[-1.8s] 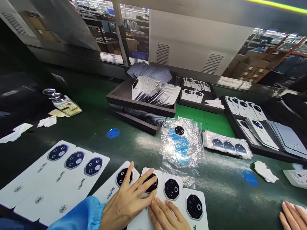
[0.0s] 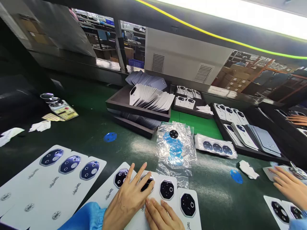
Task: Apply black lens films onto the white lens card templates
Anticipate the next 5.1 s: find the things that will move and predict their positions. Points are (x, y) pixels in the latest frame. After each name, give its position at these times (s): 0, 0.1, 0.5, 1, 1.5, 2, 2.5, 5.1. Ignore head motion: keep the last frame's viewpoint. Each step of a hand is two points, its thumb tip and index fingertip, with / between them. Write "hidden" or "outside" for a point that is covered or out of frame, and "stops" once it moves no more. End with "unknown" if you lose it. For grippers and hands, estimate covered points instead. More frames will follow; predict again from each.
white lens card template: (141, 214) (141, 214) (141, 214) (141, 209) (140, 208) (137, 210) (138, 211) (146, 207)
left hand: (150, 188)/(153, 183) (150, 188)/(153, 183) (152, 186)/(152, 170) (149, 189)/(150, 176) (150, 179)/(151, 174) (155, 177)/(147, 175) (155, 171)/(149, 177) (173, 191)/(168, 173)
right hand: (153, 213)/(144, 208) (153, 214)/(145, 208) (159, 197)/(151, 194) (153, 181)/(152, 168) (154, 184)/(156, 174) (155, 178)/(153, 176) (152, 179)/(154, 177) unknown

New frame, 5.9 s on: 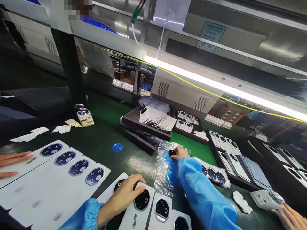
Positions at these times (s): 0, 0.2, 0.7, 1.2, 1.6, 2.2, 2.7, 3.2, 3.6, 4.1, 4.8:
black round lens film: (172, 153) (172, 153) (172, 153) (172, 153) (145, 191) (127, 189) (122, 188) (122, 189) (123, 189) (123, 189) (124, 192)
white lens card template: (108, 195) (108, 195) (108, 195) (108, 211) (109, 210) (111, 217) stops
white lens card template: (135, 217) (136, 218) (131, 224) stops
left hand: (145, 185)/(143, 188) (146, 188)/(145, 189) (99, 212)/(110, 197) outside/(108, 225) (107, 195)/(114, 190) (109, 189)/(118, 182) stops
right hand: (170, 152)/(171, 151) (170, 151)/(171, 149) (169, 155)/(170, 151) (170, 156)/(172, 151) (146, 198)/(145, 185) (131, 197)/(128, 182) (125, 196)/(122, 182) (125, 196)/(122, 182) (125, 196)/(122, 183) (126, 196)/(122, 183) (127, 199)/(123, 184)

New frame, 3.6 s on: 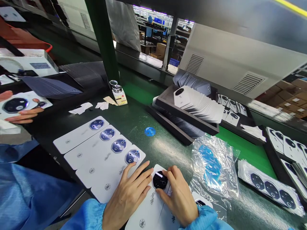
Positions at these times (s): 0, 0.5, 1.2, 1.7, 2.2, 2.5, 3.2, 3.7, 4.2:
left hand: (150, 181)/(157, 176) (149, 181)/(156, 176) (151, 183)/(158, 176) (151, 188)/(159, 179) (149, 190)/(157, 179) (147, 190)/(158, 178) (151, 199)/(159, 190) (155, 196)/(164, 189) (165, 192)/(170, 177)
right hand: (162, 187)/(160, 175) (164, 188)/(159, 174) (163, 189)/(159, 174) (161, 189)/(160, 170) (170, 185)/(165, 178) (173, 194)/(164, 183) (170, 221)/(160, 206) (173, 218)/(162, 206) (173, 218)/(160, 205)

